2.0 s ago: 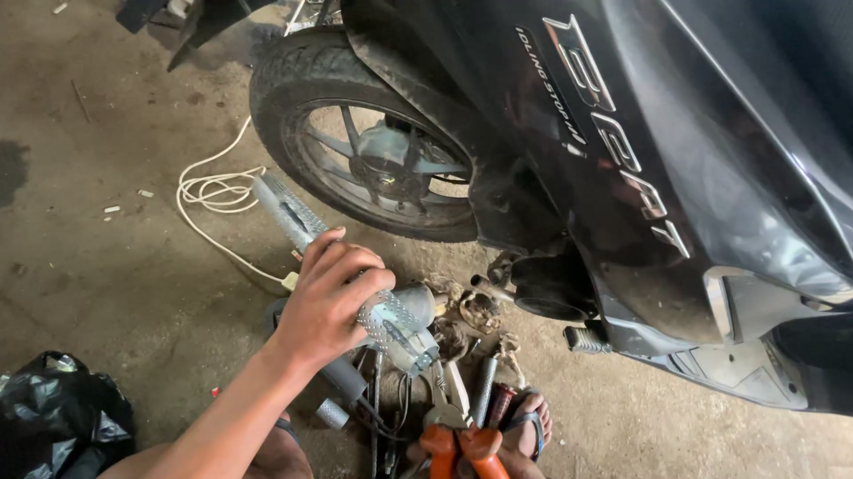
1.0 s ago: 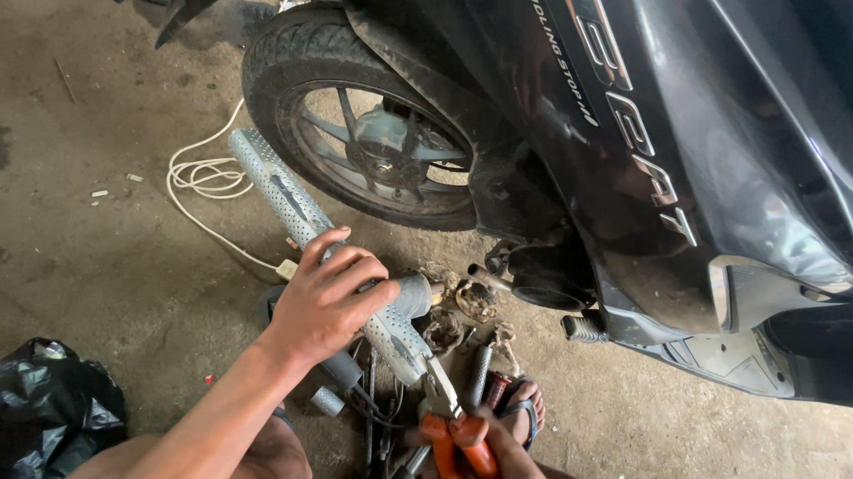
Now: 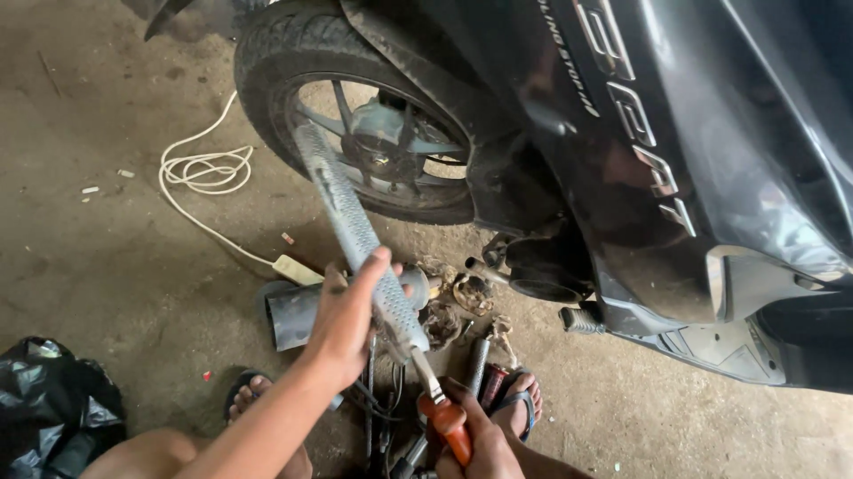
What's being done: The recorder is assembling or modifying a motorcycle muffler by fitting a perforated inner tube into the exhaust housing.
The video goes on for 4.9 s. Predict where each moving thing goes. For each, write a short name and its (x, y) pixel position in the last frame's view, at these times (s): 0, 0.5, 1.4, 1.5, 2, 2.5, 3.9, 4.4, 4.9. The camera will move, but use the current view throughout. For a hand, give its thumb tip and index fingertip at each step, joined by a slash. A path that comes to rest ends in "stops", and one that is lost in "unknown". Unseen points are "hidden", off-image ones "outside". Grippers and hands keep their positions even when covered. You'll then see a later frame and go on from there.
perforated metal tube: (357, 239) (344, 254) (341, 252) (339, 251) (345, 263) (331, 247) (328, 240) (328, 251) (328, 250)
orange-handled pliers: (441, 410) (430, 427) (431, 420) stops
left hand: (383, 259)/(377, 259) (376, 264)/(378, 272) (380, 271)/(372, 276) (381, 272)/(372, 275) (380, 273)/(378, 280) (377, 264)/(374, 267) (377, 271)/(371, 261) (376, 277)/(370, 270) (367, 273)/(369, 265)
right hand: (452, 459)/(440, 393) (441, 470)/(433, 397) (443, 464)/(430, 395) (443, 462)/(431, 397) (443, 466)/(433, 394) (442, 449)/(429, 409) (435, 469)/(440, 403) (450, 442)/(434, 406) (448, 445)/(433, 400)

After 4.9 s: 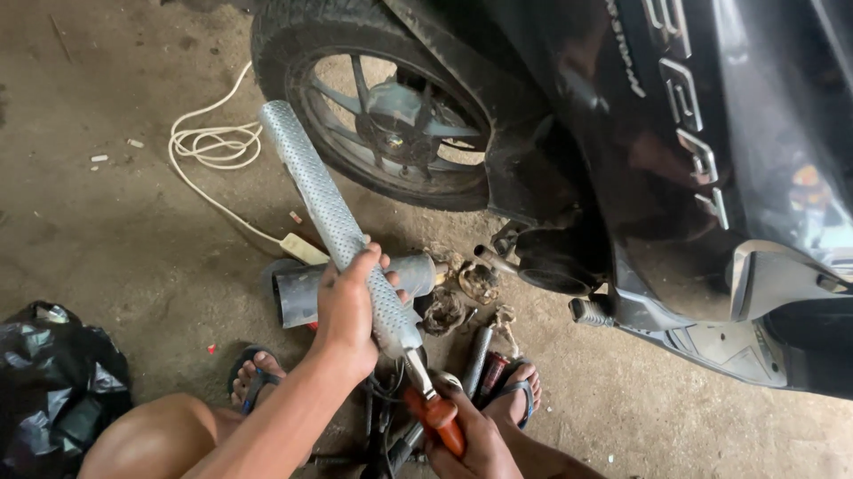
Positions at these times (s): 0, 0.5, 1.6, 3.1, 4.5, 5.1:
perforated metal tube: (337, 229) (341, 222) (335, 216) (340, 230) (357, 248) (361, 258)
right hand: (446, 430)/(432, 386) (430, 457)/(435, 389) (434, 462)/(437, 393) (437, 432)/(431, 389) (445, 453)/(440, 393) (449, 452)/(442, 387)

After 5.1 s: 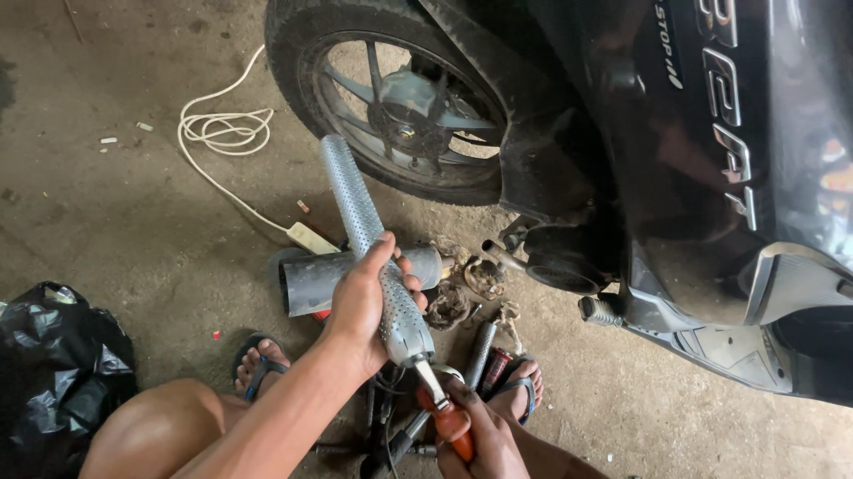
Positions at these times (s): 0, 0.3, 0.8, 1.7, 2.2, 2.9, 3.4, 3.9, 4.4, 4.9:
perforated metal tube: (372, 250) (365, 237) (349, 220) (339, 208) (346, 210) (350, 230) (349, 226) (349, 228) (347, 209) (359, 208)
left hand: (390, 239)/(396, 246) (389, 234)/(393, 239) (382, 232)/(384, 240) (367, 227)/(372, 220) (380, 230)/(383, 231) (376, 234)/(383, 243) (379, 233)/(382, 241) (376, 232)/(379, 227) (384, 234)/(387, 232) (396, 240)/(403, 232)
right hand: (453, 450)/(448, 384) (450, 454)/(444, 383) (450, 447)/(447, 380) (440, 447)/(440, 387) (437, 457)/(443, 388) (446, 459)/(437, 392) (439, 459)/(444, 393) (431, 470)/(450, 399) (444, 478)/(441, 403) (436, 469)/(444, 398)

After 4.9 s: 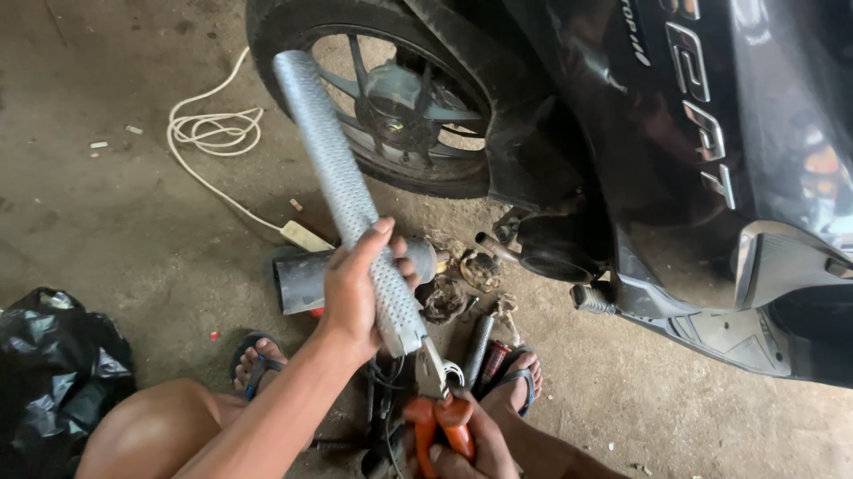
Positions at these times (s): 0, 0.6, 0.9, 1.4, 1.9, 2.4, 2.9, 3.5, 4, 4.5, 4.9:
perforated metal tube: (348, 204) (355, 211) (353, 219) (354, 216) (350, 213) (347, 218) (348, 213) (335, 217) (340, 212) (348, 214) (347, 216)
left hand: (386, 235)/(394, 227) (395, 242)/(393, 231) (392, 244)/(389, 236) (393, 243)/(395, 241) (388, 241)/(390, 242) (384, 241)/(385, 243) (386, 238)/(389, 240) (374, 237)/(378, 232) (372, 238)/(383, 224) (387, 238)/(392, 233) (383, 242)/(385, 234)
right hand: (436, 461)/(442, 390) (433, 448)/(436, 380) (432, 439)/(438, 382) (434, 425)/(426, 384) (429, 432)/(427, 385) (436, 417)/(427, 389) (442, 400)/(425, 382) (427, 444)/(430, 382) (435, 428)/(427, 383) (439, 406)/(422, 384) (428, 461)/(427, 391)

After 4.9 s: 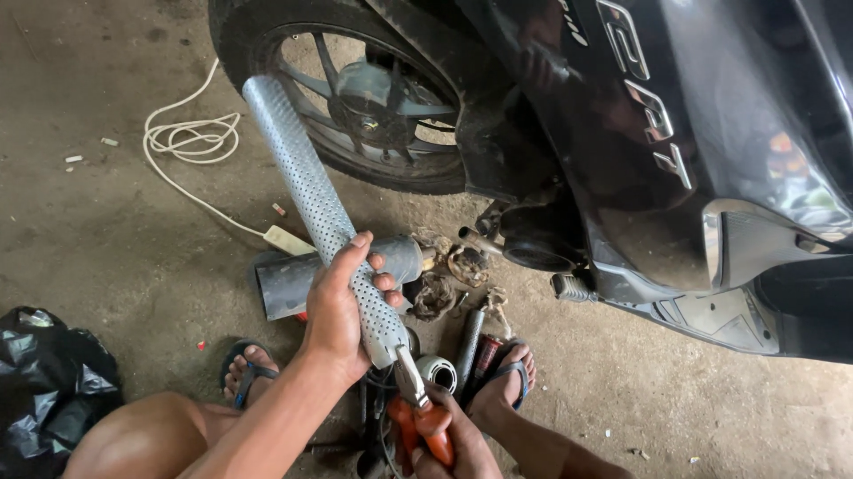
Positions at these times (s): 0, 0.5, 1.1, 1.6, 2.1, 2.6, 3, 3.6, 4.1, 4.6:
perforated metal tube: (325, 220) (318, 217) (318, 224) (308, 221) (308, 212) (332, 216) (313, 212) (326, 214) (294, 238) (313, 248)
orange-handled pliers: (420, 411) (424, 398) (421, 402) (425, 391) (422, 398) (422, 396) (419, 396) (421, 408) (423, 380) (447, 384)
left hand: (362, 244)/(366, 236) (354, 237)/(364, 229) (353, 240)/(356, 234) (337, 225)/(359, 219) (336, 225)/(351, 223) (351, 228)/(365, 217) (341, 220)/(344, 214) (347, 228)/(359, 214) (304, 221)/(316, 228) (309, 229)/(330, 241)
right hand: (425, 459)/(421, 390) (445, 406)/(421, 386) (420, 456)/(424, 388) (434, 451)/(426, 380) (436, 463)/(427, 388) (435, 459)/(430, 389) (437, 466)/(432, 383) (446, 451)/(441, 399) (434, 422)/(415, 375) (442, 404)/(454, 373)

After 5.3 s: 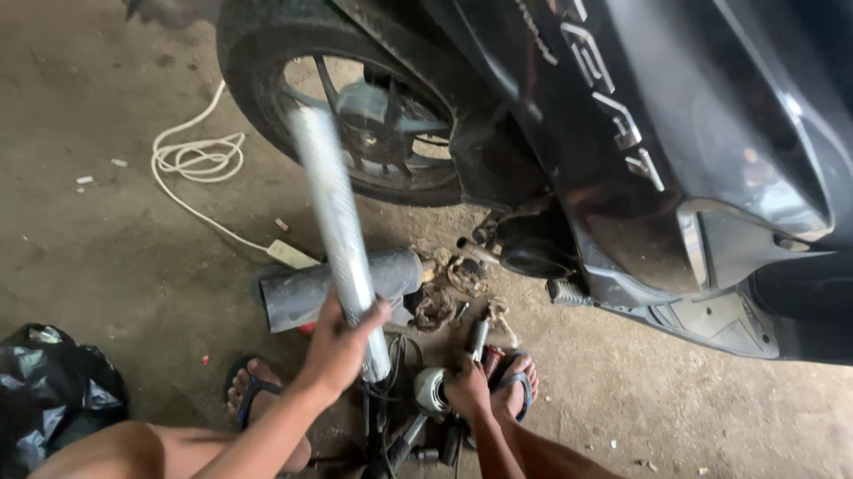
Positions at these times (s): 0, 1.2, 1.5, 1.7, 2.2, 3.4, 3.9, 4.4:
perforated metal tube: (344, 245) (524, 311) (536, 310) (545, 311) (571, 324) (453, 339) (440, 332) (434, 339)
gray cylindrical muffler housing: (341, 287) (341, 287) (349, 266) (343, 273) (353, 271) (414, 341) stops
left hand: (388, 312)/(377, 278) (361, 304)/(344, 274) (299, 261)/(264, 268) (261, 286)/(242, 313) (336, 273)/(261, 280) (434, 374)/(402, 322) (438, 376)/(407, 324) (438, 378)/(409, 325)
right hand: (449, 376)/(457, 356) (497, 332)/(507, 317) (505, 330)/(517, 301) (520, 330)/(532, 292) (609, 330)/(608, 301) (449, 361)/(474, 315) (444, 353)/(447, 315) (440, 358)/(436, 319)

